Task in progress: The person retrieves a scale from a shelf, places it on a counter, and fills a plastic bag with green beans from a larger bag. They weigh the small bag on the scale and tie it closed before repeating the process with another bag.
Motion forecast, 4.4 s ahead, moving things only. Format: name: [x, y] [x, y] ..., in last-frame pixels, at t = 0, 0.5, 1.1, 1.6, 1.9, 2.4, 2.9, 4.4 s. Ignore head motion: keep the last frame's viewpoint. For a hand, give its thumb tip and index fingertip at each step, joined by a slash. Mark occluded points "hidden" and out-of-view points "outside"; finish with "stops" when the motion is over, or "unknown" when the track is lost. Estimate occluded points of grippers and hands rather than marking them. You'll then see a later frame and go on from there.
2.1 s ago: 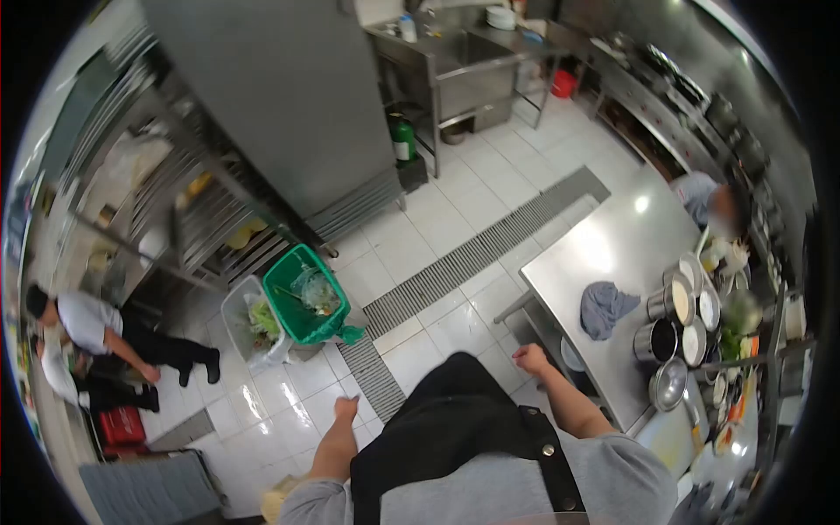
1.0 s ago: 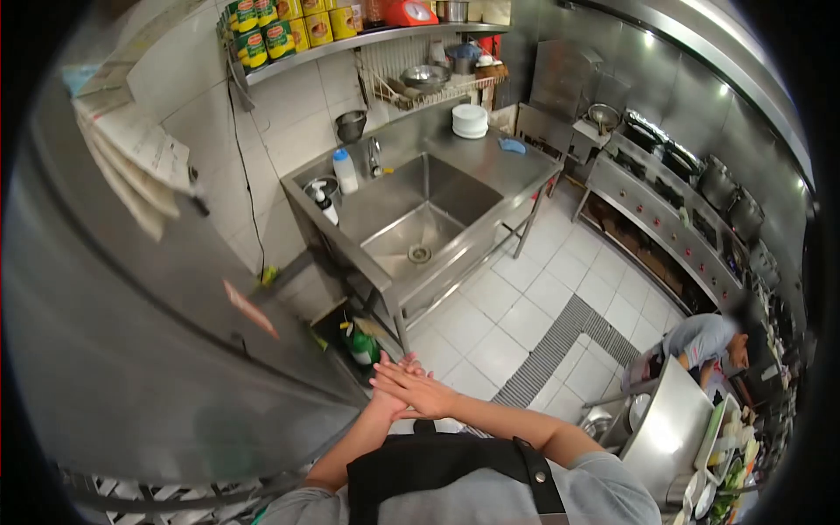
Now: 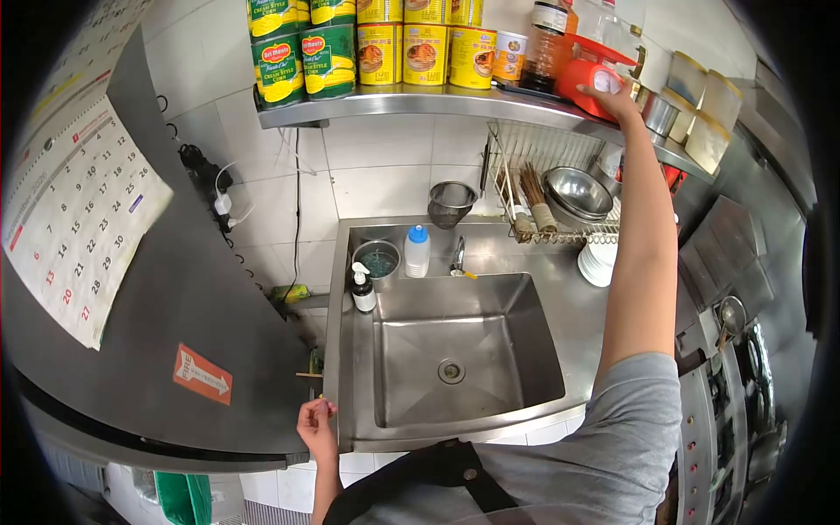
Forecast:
red kitchen scale: [593, 76] [652, 109] outside hidden hidden hidden hidden hidden
left hand: [321, 403]/[325, 402] [351, 439]/[351, 437] outside unknown
right hand: [582, 86]/[629, 81] [653, 124]/[683, 113] outside unknown

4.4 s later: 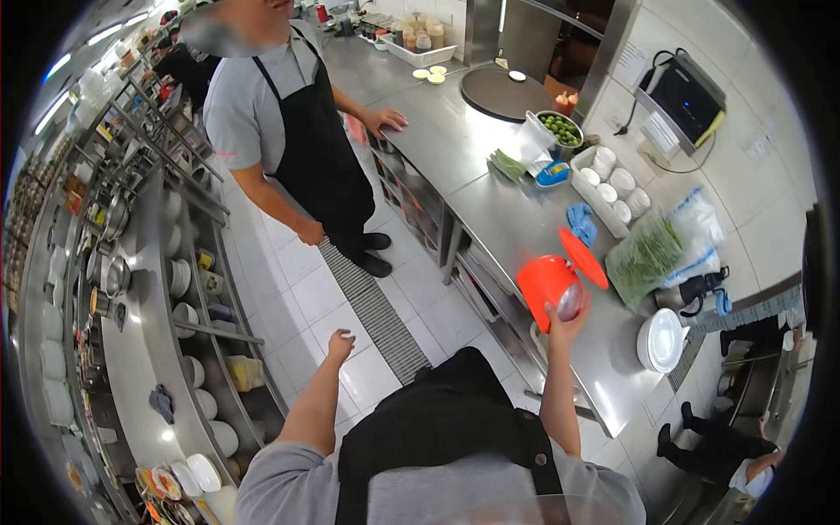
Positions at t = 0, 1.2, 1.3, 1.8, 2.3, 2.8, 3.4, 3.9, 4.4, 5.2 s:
red kitchen scale: [558, 283] [568, 202] stops
small clear plastic bag of green beans: [520, 151] [520, 151] [520, 151] [509, 151] [504, 157] [499, 167] [500, 167] [515, 127] [577, 157] [584, 199]
handful of green beans: hidden hidden hidden hidden hidden hidden [683, 224] [705, 227] [676, 146] [594, 166]
left hand: [354, 337]/[349, 332] [528, 104]/[524, 103] [542, 114]/[534, 112] [515, 130]/[525, 120] [513, 138]/[524, 121] [506, 148]/[517, 130] [507, 148]/[516, 130] [524, 110]/[533, 90] [576, 126]/[592, 109] [596, 159]/[612, 150]
right hand: [545, 302]/[585, 289] [575, 253]/[615, 247] [607, 256]/[639, 247] [684, 221]/[684, 219] [663, 235]/[668, 230] [660, 229]/[664, 224] [681, 226]/[685, 223] [701, 225]/[700, 221] [665, 150]/[662, 138] [600, 184]/[599, 189]

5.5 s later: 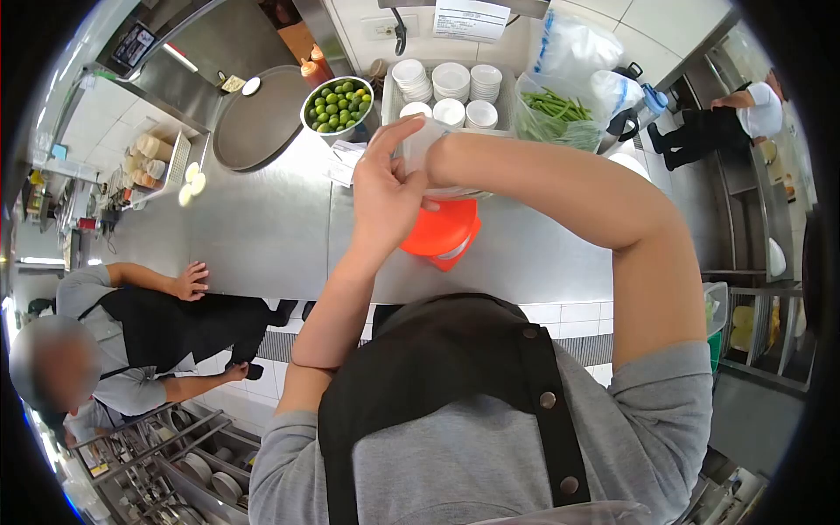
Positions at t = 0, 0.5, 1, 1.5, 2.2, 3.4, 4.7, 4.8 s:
small clear plastic bag of green beans: [428, 160] [425, 155] [413, 204] [421, 144] [435, 161] [425, 170] [429, 182] [424, 183]
handful of green beans: hidden hidden hidden hidden hidden [559, 106] [535, 88] [450, 109]
left hand: [415, 178]/[427, 127] [413, 190]/[421, 128] [411, 231]/[413, 159] [398, 165]/[400, 99] [405, 188]/[404, 121] [398, 205]/[390, 136] [405, 219]/[395, 150] [408, 218]/[395, 149]
right hand: [415, 204]/[411, 206] [409, 215]/[402, 215] [421, 244]/[424, 241] [484, 137]/[466, 130] [559, 104]/[552, 96] [562, 111]/[559, 95] [559, 51]/[538, 37] [429, 114]/[418, 88]

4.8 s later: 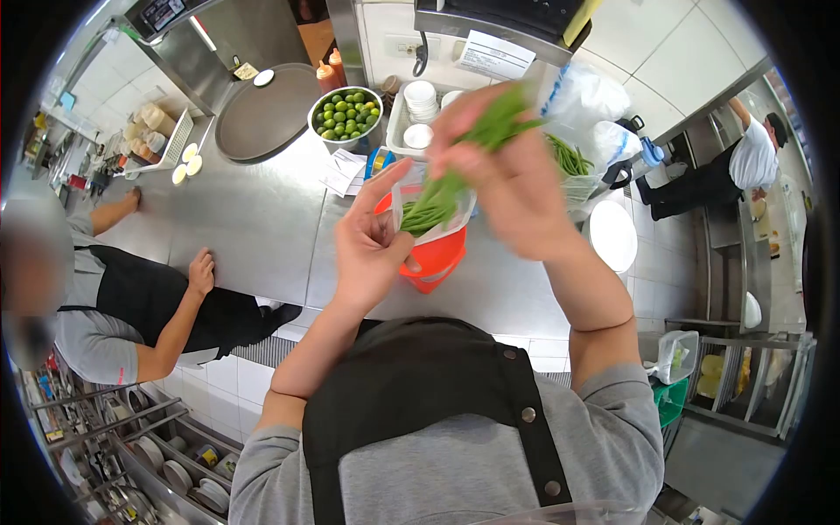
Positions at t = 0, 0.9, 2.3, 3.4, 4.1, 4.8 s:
left hand: [406, 238]/[404, 171] [402, 218]/[408, 159] [420, 247]/[431, 171] [411, 236]/[409, 161] [395, 238]/[415, 176] [402, 240]/[416, 176]
right hand: [456, 149]/[448, 121] [395, 238]/[391, 235] [455, 205]/[456, 203] [416, 215]/[414, 205] [705, 261]/[703, 261] [596, 169]/[599, 168]

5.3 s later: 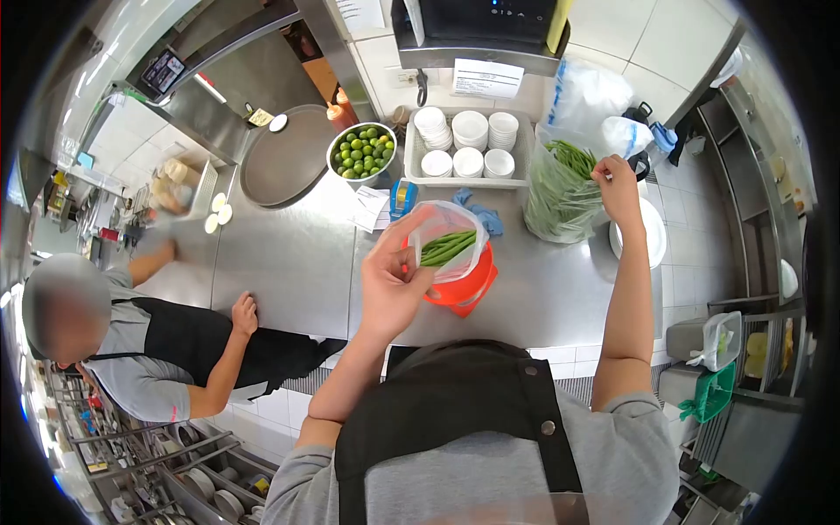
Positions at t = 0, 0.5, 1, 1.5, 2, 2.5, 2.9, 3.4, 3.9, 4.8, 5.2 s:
red kitchen scale: [461, 282] [461, 282] [461, 282] [461, 282] [461, 282] [461, 282] [417, 278] [394, 273] [391, 263] stops
small clear plastic bag of green beans: [445, 241] [448, 245] [441, 246] [451, 240] [434, 252] [409, 239] [409, 239] [409, 239] [409, 239] [414, 230] [401, 232]
left hand: [424, 273]/[427, 213] [426, 271]/[428, 210] [413, 275]/[416, 214] [424, 259]/[428, 203] [411, 221]/[413, 186] [416, 307]/[402, 282] [420, 291]/[400, 267] [384, 294]/[368, 265] [325, 256]/[301, 231] [395, 180]/[388, 173] [385, 200]/[391, 182]
right hand: [596, 173]/[600, 172] [605, 159]/[607, 162] [751, 253]/[743, 238] [464, 265]/[460, 212] [448, 225]/[441, 216] [497, 270]/[494, 249] [455, 293]/[453, 261] [476, 251]/[464, 221] [571, 138]/[559, 114] [573, 173]/[574, 165] [584, 161]/[584, 156]

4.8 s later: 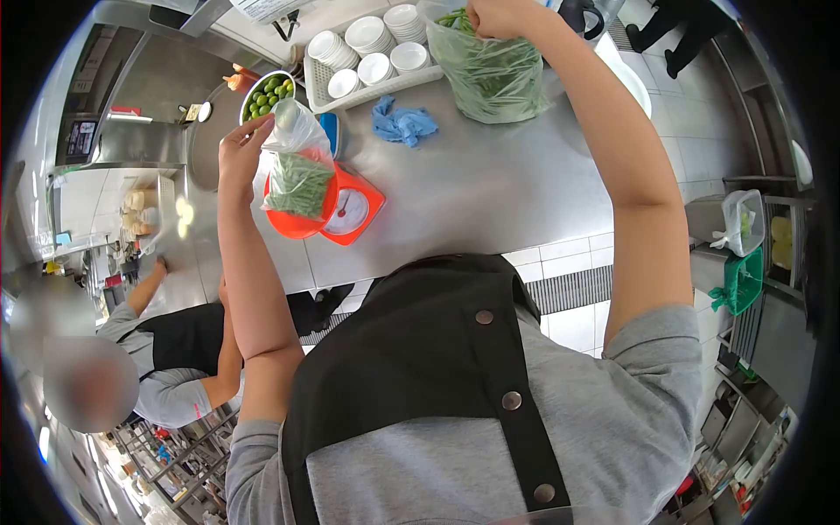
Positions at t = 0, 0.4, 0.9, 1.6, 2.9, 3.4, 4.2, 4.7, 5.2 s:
small clear plastic bag of green beans: [299, 167] [293, 173] [224, 206] [209, 239] [255, 254] [320, 252] [345, 254] [358, 267] [365, 255]
left hand: [272, 125]/[270, 120] [275, 147]/[279, 126] [219, 215]/[210, 174] [212, 239]/[201, 198] [260, 286]/[295, 245] [312, 224]/[331, 233] [356, 238]/[378, 229] [353, 247]/[366, 260] [349, 221]/[374, 209]
right hand: [485, 37]/[486, 27] [486, 17]/[484, 11] [281, 58]/[271, 42] [208, 214]/[201, 208] [182, 196]/[199, 184] [241, 204]/[207, 180] [329, 273]/[294, 266] [354, 232]/[368, 230] [355, 225]/[358, 223]

